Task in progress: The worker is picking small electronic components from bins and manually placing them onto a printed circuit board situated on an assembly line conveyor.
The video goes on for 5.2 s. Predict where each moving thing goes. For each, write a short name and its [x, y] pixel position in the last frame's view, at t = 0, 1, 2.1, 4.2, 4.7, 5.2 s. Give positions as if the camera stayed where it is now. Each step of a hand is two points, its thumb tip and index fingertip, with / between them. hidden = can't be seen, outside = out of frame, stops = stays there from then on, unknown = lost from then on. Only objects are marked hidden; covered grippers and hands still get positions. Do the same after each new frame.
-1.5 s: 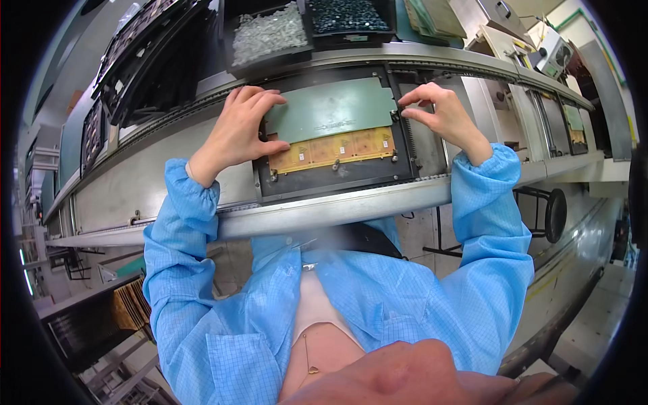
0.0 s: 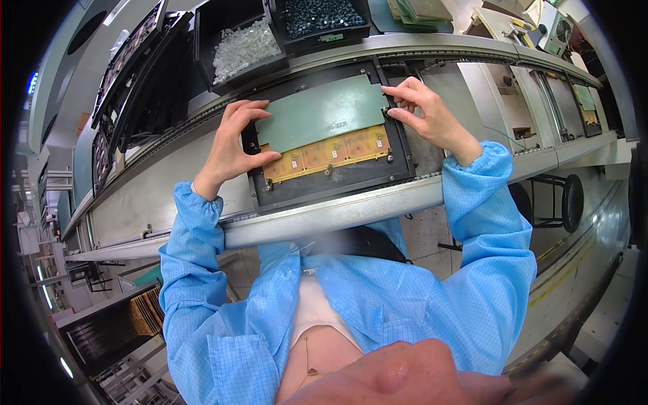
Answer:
black carrier with circuit board and green cover: [326, 135] [223, 166] [179, 136] [283, 107] [288, 125] [259, 164]
left hand: [274, 154]/[267, 117] [231, 170]/[220, 126] [204, 163]/[203, 144] [273, 165]/[274, 110] [275, 167]/[277, 112] [272, 170]/[271, 119]
right hand: [394, 112]/[383, 88] [346, 122]/[344, 101] [266, 157]/[250, 111] [368, 130]/[373, 119] [371, 129]/[376, 122] [376, 133]/[378, 127]

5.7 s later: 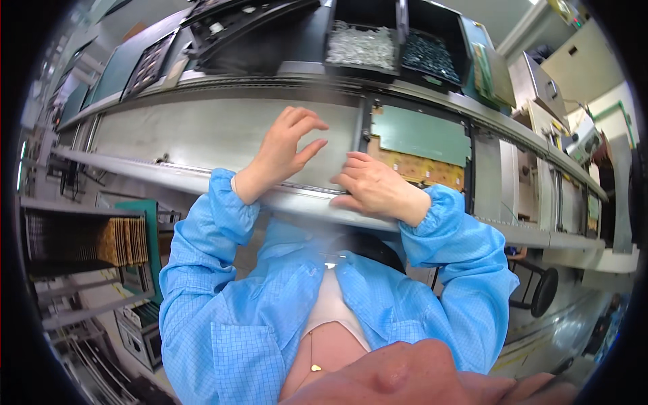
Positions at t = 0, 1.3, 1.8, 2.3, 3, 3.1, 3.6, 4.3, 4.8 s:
black carrier with circuit board and green cover: [417, 154] [522, 184] stops
black carrier tray with tan pads: hidden outside outside outside [351, 145] [357, 137] [355, 138] [308, 165] [308, 165]
left hand: [321, 142]/[323, 126] [197, 13]/[194, 27] [205, 7]/[199, 19] [185, 17]/[187, 24] [280, 162]/[275, 151] [287, 154]/[282, 145] [300, 153]/[292, 143] [216, 397]/outside [236, 397]/outside
right hand: [333, 210]/[333, 187] [366, 111]/[373, 107] outside outside [422, 163]/[421, 148] [423, 157]/[423, 145] [429, 151]/[430, 140] [350, 155]/[349, 146] [358, 152]/[355, 144]

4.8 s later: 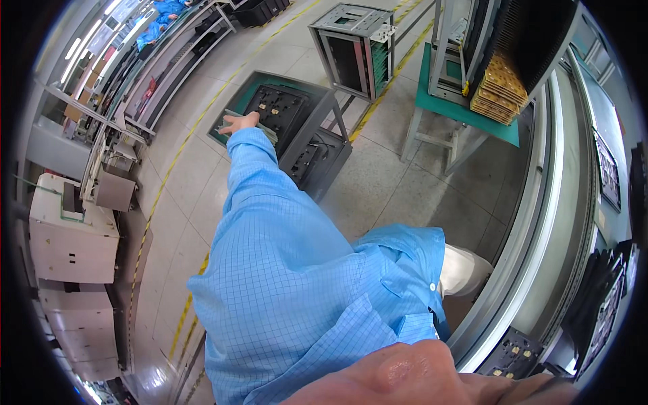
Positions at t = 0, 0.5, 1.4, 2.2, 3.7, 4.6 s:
stack of green cover plates: [258, 133] [249, 138] [257, 146] [592, 211] [608, 240] [608, 240]
left hand: [256, 118]/[222, 119] [243, 120]/[217, 128] [255, 145]/[237, 132] [594, 210]/[601, 185] [616, 216]/[621, 210] [510, 174]/[523, 177]
right hand: [482, 369]/[485, 363] [480, 358]/[485, 351] [468, 356]/[477, 348] outside [438, 396]/[444, 394] outside

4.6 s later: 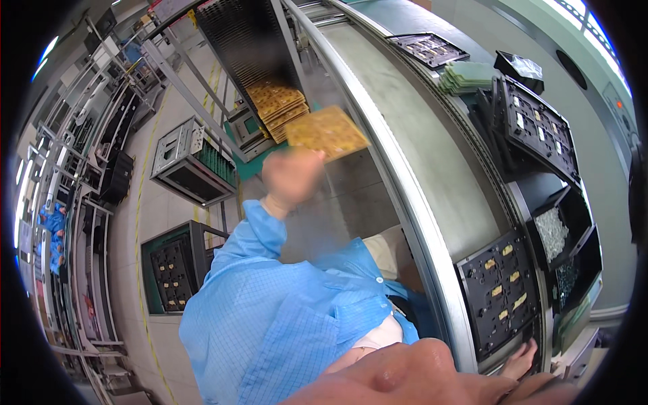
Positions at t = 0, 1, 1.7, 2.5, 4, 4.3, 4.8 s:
yellow circuit board panel: [326, 135] [514, 292] [481, 280] stops
left hand: [312, 162]/[320, 153] [471, 244]/[480, 231] [469, 236]/[478, 223] [461, 259]/[481, 254] [309, 246]/[314, 244] [295, 239]/[307, 240] [326, 235]/[329, 232]
right hand: [526, 343]/[532, 337] [537, 294]/[536, 280] [501, 272]/[511, 259] [486, 338]/[495, 332] [366, 376]/[363, 374] [389, 371]/[390, 367] [381, 397]/[382, 393]

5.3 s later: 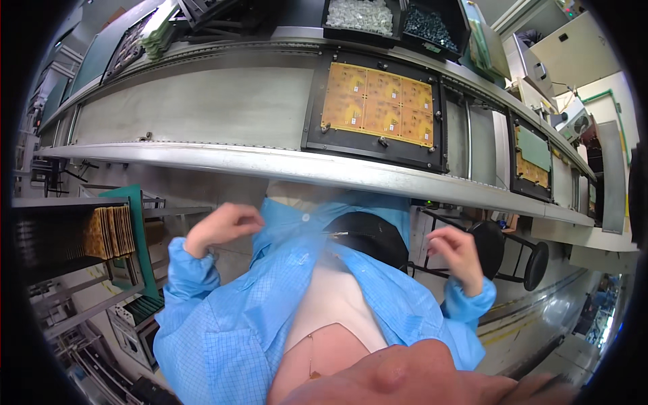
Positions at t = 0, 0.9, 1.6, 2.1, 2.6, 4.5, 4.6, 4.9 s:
left hand: [256, 223]/[257, 220] [383, 151]/[368, 140] [374, 132]/[360, 127] [328, 66]/[332, 55] [334, 56]/[333, 54] [366, 20]/[365, 21] [367, 20]/[366, 19] [371, 27]/[369, 25]
right hand: [433, 238]/[429, 236] [436, 154]/[442, 144] [440, 144]/[438, 134] [440, 83]/[444, 82] [432, 85]/[437, 86] [412, 91]/[415, 84] [406, 90]/[407, 83] [434, 42]/[436, 42]

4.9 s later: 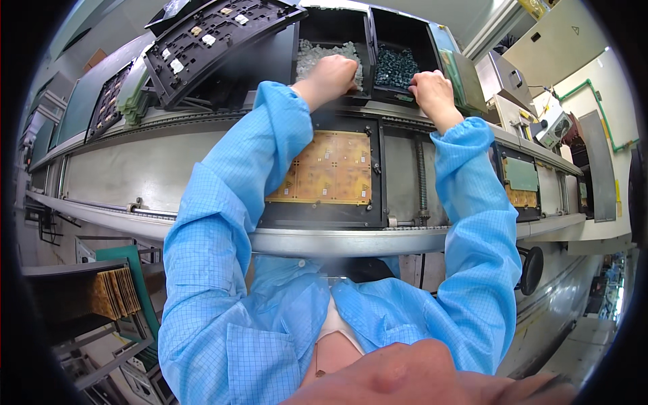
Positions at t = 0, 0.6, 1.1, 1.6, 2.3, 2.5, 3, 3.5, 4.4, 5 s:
small white connector: hidden [358, 72] [377, 141] [377, 136] [377, 138] [378, 140] [386, 138] stops
small dark capacitor: hidden [405, 72] [388, 136] [387, 145] [388, 145] [389, 146] [386, 131] [392, 134] [402, 139] [397, 140]
left hand: [350, 78]/[347, 76] [349, 69]/[351, 69] [363, 146]/[364, 144] [359, 131]/[364, 127] [361, 135]/[365, 132] [364, 137]/[368, 134] [342, 49]/[338, 45] [348, 55]/[344, 56] [348, 70]/[345, 65] [346, 59]/[345, 59]
right hand: [414, 84]/[416, 83] [412, 75]/[406, 71] [395, 141]/[390, 134] [394, 148]/[388, 142] [395, 148]/[390, 143] [396, 150]/[391, 144] [396, 137]/[389, 131] [352, 113]/[346, 106] [409, 138]/[399, 137] [400, 140]/[404, 138]

